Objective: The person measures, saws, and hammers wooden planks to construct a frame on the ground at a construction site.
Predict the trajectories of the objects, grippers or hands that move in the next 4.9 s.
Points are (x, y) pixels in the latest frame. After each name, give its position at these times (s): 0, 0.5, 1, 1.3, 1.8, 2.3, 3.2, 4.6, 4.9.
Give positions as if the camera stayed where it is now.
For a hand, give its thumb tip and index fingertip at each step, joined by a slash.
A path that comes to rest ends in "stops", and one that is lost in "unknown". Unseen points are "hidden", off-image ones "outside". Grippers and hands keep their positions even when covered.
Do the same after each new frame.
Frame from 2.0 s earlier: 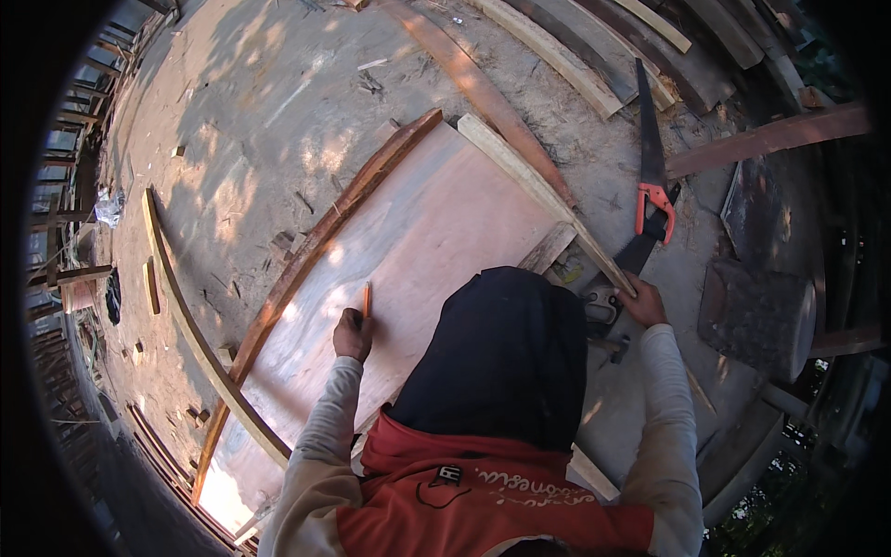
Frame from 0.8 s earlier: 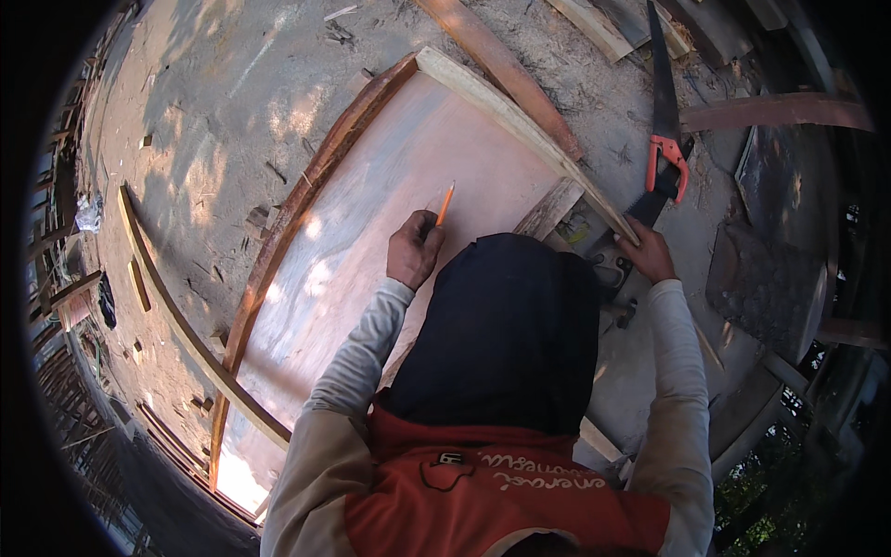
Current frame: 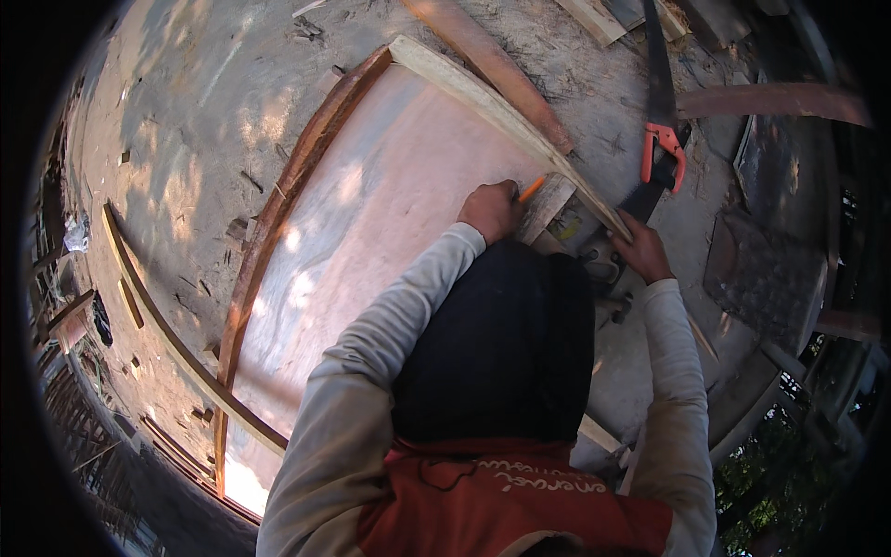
orange pencil: (530, 189) (527, 187) (534, 184) (536, 182) (541, 183) (541, 180) (366, 262) hidden (375, 301)
long pale wooden plank: (537, 145) (537, 143) (539, 147) (540, 147) (543, 150) (543, 148) (476, 152) (463, 234) (357, 182)
left hand: (518, 203)/(513, 200) (516, 200)/(509, 197) (522, 197)/(518, 195) (523, 198)/(517, 195) (525, 198)/(518, 199) (529, 198)/(522, 198) (363, 273)/(362, 262) (338, 392)/(307, 371) (309, 364)/(280, 349)
right hand: (610, 234)/(618, 211) (612, 235)/(619, 211) (611, 236)/(619, 210) (612, 236)/(620, 211) (613, 236)/(620, 211) (614, 238)/(621, 213) (599, 260)/(607, 221) (649, 253)/(654, 238) (581, 271)/(595, 258)

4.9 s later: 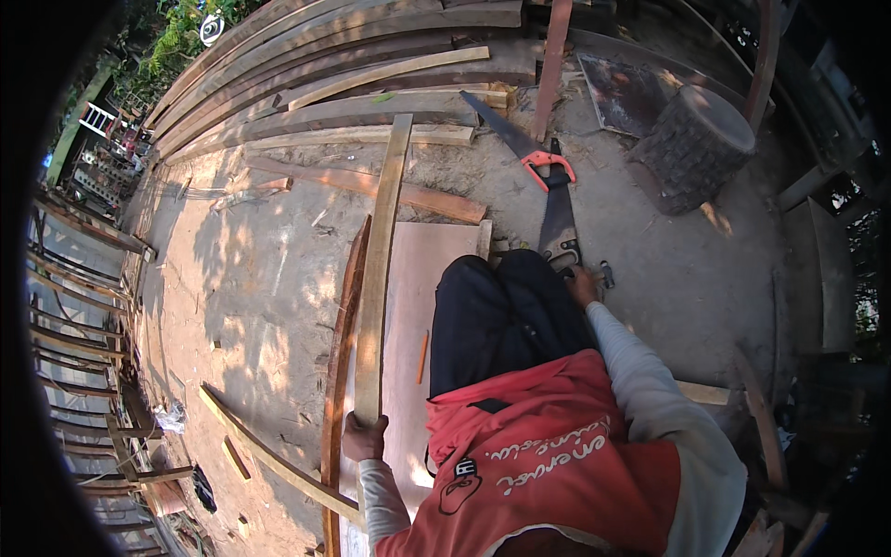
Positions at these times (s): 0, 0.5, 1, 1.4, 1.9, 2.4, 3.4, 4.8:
long pale wooden plank: (374, 278) (327, 292) (326, 290) (321, 301) (310, 319) stops
black-handled hand saw: (558, 223) (531, 225) (568, 247) (531, 252) (349, 313) (273, 381) (315, 360) (258, 361)
left hand: (387, 419)/(364, 417) (357, 389)/(337, 389) (352, 339)/(334, 339) (353, 336)/(329, 335) (348, 342)/(326, 346) (332, 340)/(332, 344) stops
right hand: (563, 280)/(566, 265) (573, 260)/(586, 254) (651, 270)/(647, 270) (649, 290)/(650, 282) (496, 287)/(493, 265) (440, 329)/(428, 314) (444, 331)/(432, 317) (364, 329)/(356, 319)

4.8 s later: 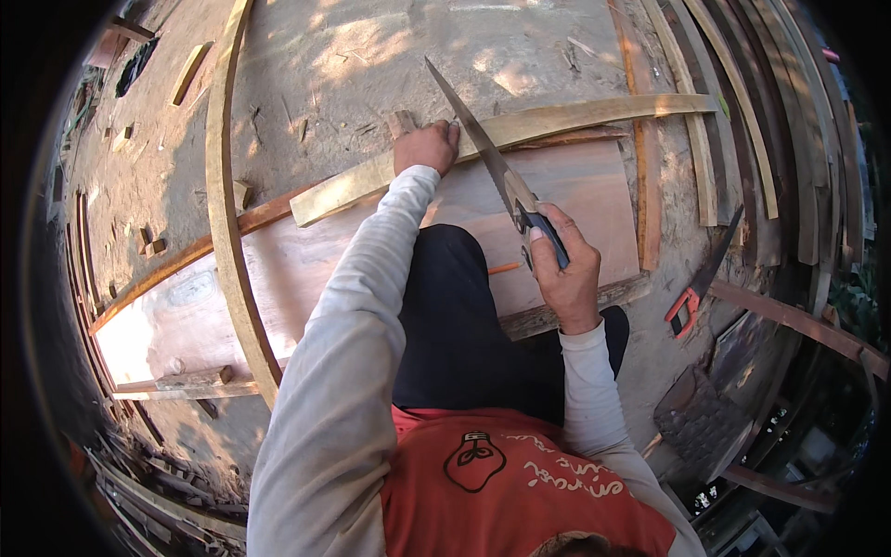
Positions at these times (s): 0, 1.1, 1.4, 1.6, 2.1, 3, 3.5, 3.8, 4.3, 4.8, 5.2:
black-handled hand saw: (494, 162) (513, 233) (490, 159) (517, 253) (534, 274) (516, 251) (525, 272) (491, 163) (497, 187) (499, 212) (486, 155)
left hand: (454, 126)/(440, 136) (442, 139)/(429, 150) (455, 126)/(441, 138) (440, 133)/(427, 145) (447, 130)/(433, 143) (442, 132)/(429, 144) (444, 130)/(429, 142) (450, 115)/(436, 125) (454, 136)/(440, 147) (448, 136)/(434, 146) (450, 116)/(435, 127)
right hand: (538, 238)/(543, 214) (566, 336)/(570, 310) (534, 236)/(535, 208) (572, 363)/(574, 338) (577, 378)/(580, 353) (563, 369)/(568, 344) (566, 384)/(572, 359) (528, 239)/(532, 211) (531, 271)/(535, 243) (534, 299)/(540, 269) (521, 229)/(525, 201)

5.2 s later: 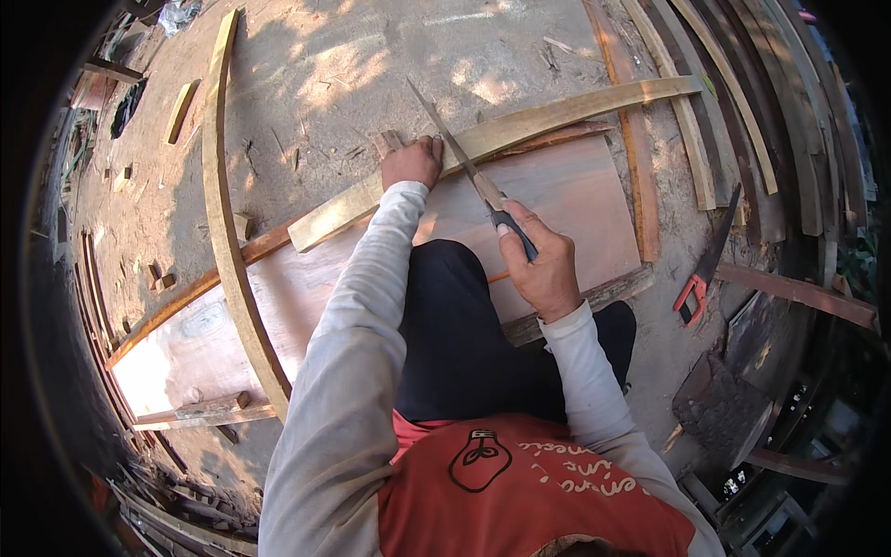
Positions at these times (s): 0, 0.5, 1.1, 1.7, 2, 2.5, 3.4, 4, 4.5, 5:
black-handled hand saw: (468, 166) (475, 194) (513, 273) (496, 239) (521, 282) (515, 268) (532, 276) (467, 162) stops
left hand: (435, 129)/(423, 142) (437, 154)/(426, 165) (430, 144)/(419, 155) (437, 140)/(424, 152) (430, 140)/(418, 153) (431, 138)/(419, 149) (430, 138)/(417, 150) (443, 137)/(432, 145) (447, 140)/(434, 150) (434, 126)/(423, 137)
right hand: (510, 235)/(512, 207) (518, 278)/(518, 249) (559, 363)/(561, 334) (543, 326)/(544, 300) (574, 391)/(572, 363) (566, 379)/(566, 351) (583, 372)/(581, 342) (509, 229)/(511, 203) stops

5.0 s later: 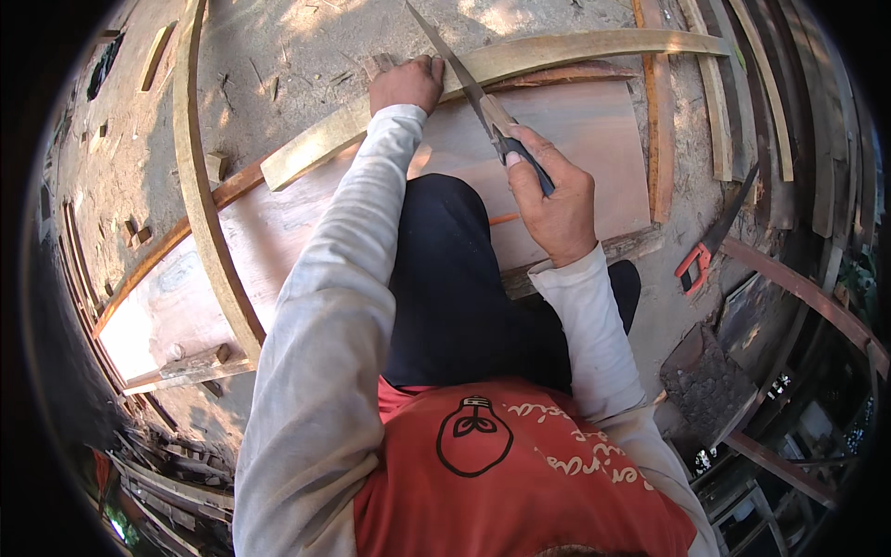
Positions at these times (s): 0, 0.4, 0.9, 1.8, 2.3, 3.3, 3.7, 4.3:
short pale wood piece: hidden hidden hidden hidden (343, 129) (419, 118) (598, 160) (628, 154)
black-handled hand saw: (472, 88) (475, 74) (466, 69) (498, 165) (631, 212) (606, 349) (612, 357) (612, 357)
left hand: (432, 50)/(419, 62) (448, 48)/(431, 62) (440, 48)/(425, 62) (426, 64)/(411, 76) (423, 61)/(407, 72) (439, 144)/(435, 79) (613, 167)/(604, 98) (646, 125)/(627, 88)
right hand: (518, 167)/(516, 137) (513, 148)/(516, 119) (510, 150)/(511, 121) (550, 265)/(551, 234) (649, 343)/(655, 315) (581, 371)/(592, 364) (605, 309)/(618, 299) (604, 302)/(611, 300)

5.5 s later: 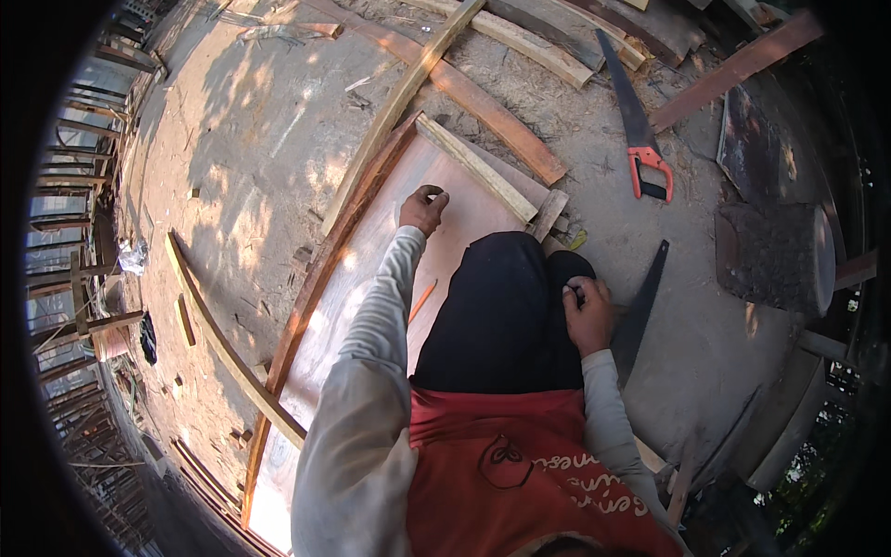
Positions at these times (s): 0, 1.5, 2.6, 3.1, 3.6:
wooden-handled hammer: hidden (636, 275) (596, 246) (556, 251) (573, 237)
left hand: (448, 195)/(441, 197) (391, 262)/(389, 261) (470, 149)/(443, 156) (475, 149)/(448, 157) (502, 173)/(481, 140)
right hand: (568, 288)/(573, 283) (636, 299)/(641, 288) (599, 287)/(601, 275) (582, 275)/(595, 271) (593, 277)/(595, 259)

